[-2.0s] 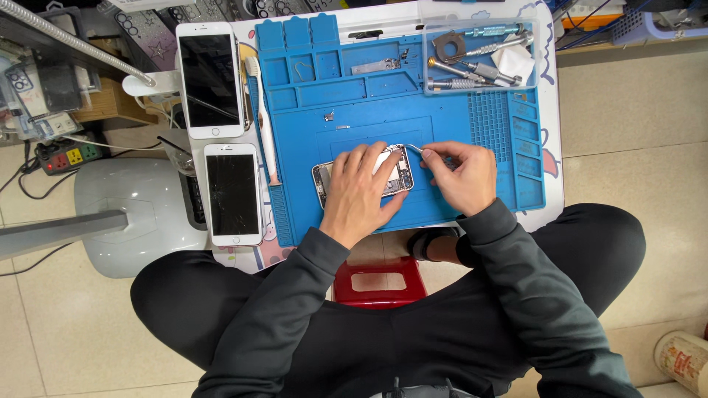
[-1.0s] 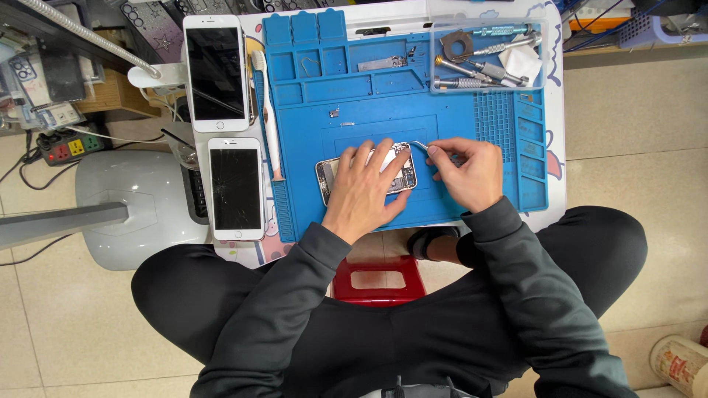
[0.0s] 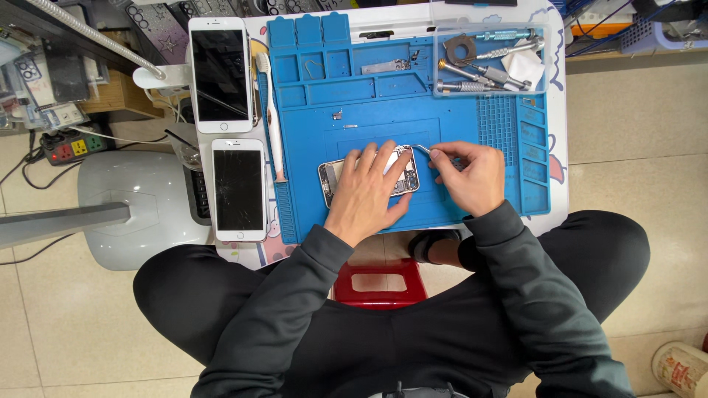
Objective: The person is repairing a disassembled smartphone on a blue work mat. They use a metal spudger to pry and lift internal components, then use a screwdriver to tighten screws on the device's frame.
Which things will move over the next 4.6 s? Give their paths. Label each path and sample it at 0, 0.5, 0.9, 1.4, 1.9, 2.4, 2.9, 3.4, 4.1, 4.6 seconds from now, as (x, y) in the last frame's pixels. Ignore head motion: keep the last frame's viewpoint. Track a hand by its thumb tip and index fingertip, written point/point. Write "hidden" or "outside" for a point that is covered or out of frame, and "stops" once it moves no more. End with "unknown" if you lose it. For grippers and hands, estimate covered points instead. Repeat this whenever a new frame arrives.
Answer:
curved metal tweezers: (442, 157) (442, 157) (441, 157) (440, 157) (440, 156) (443, 157) (443, 158) (447, 149) (454, 130) (453, 129)
left hand: (407, 194)/(410, 153) (403, 193)/(405, 158) (403, 197)/(407, 155) (406, 193)/(408, 152) (405, 194)/(408, 152) (404, 195)/(409, 152) (405, 193)/(409, 152) (407, 192)/(406, 151) (405, 197)/(398, 164) (397, 201)/(388, 165)
right hand: (438, 151)/(431, 148) (436, 152)/(429, 149) (436, 152)/(429, 149) (436, 153)/(429, 149) (436, 153)/(432, 148) (436, 152)/(433, 148) (436, 153)/(432, 147) (442, 150)/(437, 141) (461, 149)/(462, 120) (437, 129)/(440, 127)

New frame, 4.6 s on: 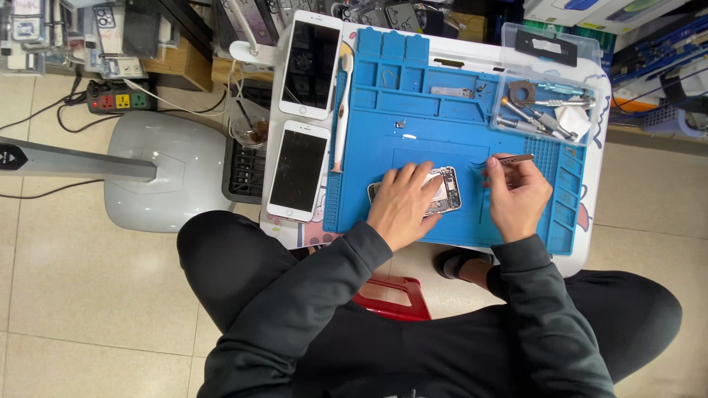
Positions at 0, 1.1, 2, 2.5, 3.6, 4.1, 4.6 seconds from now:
disassembled smartphone: (414, 197) (410, 199) (411, 198) (421, 195) (432, 199) (434, 192) (434, 192)
curved metal tweezers: (506, 161) (410, 110) (410, 110) (503, 165) (512, 180) (528, 188) (519, 194)
left hand: (438, 215)/(438, 181) (444, 209)/(431, 187) (442, 211)/(431, 186) (446, 181)/(442, 169) (454, 184)/(449, 178) (458, 187)/(457, 180) (462, 190)/(461, 184)
right hand: (491, 158)/(493, 157) (396, 108)/(398, 112) (398, 108)/(397, 113) (483, 156)/(480, 160) (502, 178)/(506, 175) (497, 182)/(500, 178) (491, 192)/(489, 188)

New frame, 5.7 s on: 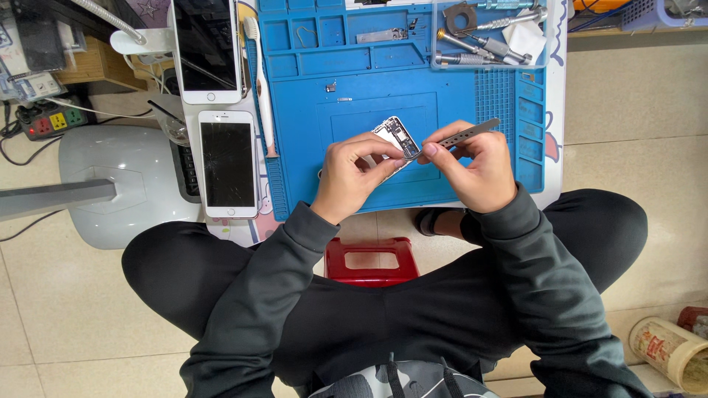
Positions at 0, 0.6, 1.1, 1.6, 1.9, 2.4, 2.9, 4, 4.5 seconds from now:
curved metal tweezers: (456, 138) (450, 137) (451, 138) (451, 137) (450, 139) (445, 130) (435, 126) stops
left hand: (401, 160)/(405, 155) (398, 161)/(404, 157) (399, 160)/(403, 157) (400, 160)/(404, 158) (399, 160)/(404, 156) (403, 178)/(385, 120) (401, 176)/(390, 132) stops
right hand: (426, 144)/(423, 147) (423, 145)/(422, 150) (423, 144)/(422, 146) (424, 143)/(422, 147) (423, 144)/(421, 148) (426, 126)/(423, 125) (415, 120)/(412, 119) stops

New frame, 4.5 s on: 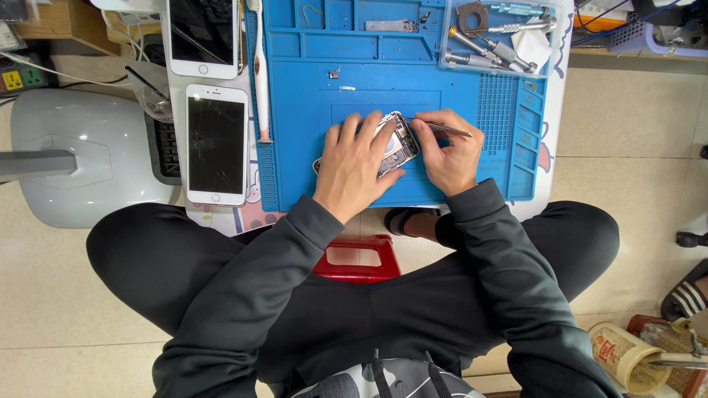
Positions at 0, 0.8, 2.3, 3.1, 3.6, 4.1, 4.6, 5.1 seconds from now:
curved metal tweezers: (440, 128) (444, 125) (510, 131) stops
gray precision screwdriver: (507, 53) (507, 53) (513, 50) (464, 118) (458, 111) (443, 105) (436, 106) (436, 105)
right hand: (419, 117)/(416, 117) (417, 114)/(415, 113) (503, 60)/(507, 40) (461, 118)/(461, 109) (440, 116)/(447, 112) (425, 108)/(430, 100) (417, 109)/(418, 103) (416, 110)/(421, 103)

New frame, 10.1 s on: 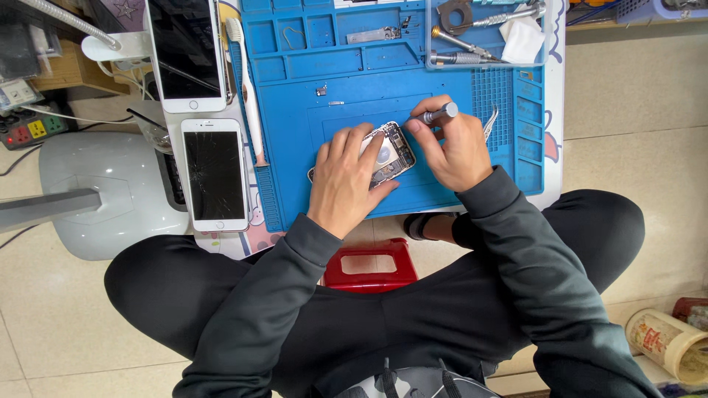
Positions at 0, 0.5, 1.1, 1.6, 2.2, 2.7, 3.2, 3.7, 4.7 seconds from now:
curved metal tweezers: (488, 127) (488, 127) (488, 127) (488, 127) (488, 127) (488, 127) (488, 127) (488, 127) (431, 151)
gray precision screwdriver: (431, 117) (493, 92) (437, 118) (430, 115) (429, 116) (470, 91) (508, 27) (496, 47) (496, 47)
right hand: (412, 120)/(415, 114) (473, 88)/(472, 87) (420, 113)/(422, 113) (414, 115)/(418, 113) (413, 116)/(417, 113) (448, 87)/(457, 84) (506, 36)/(509, 21) (508, 52)/(512, 47) (417, 138)/(415, 130)

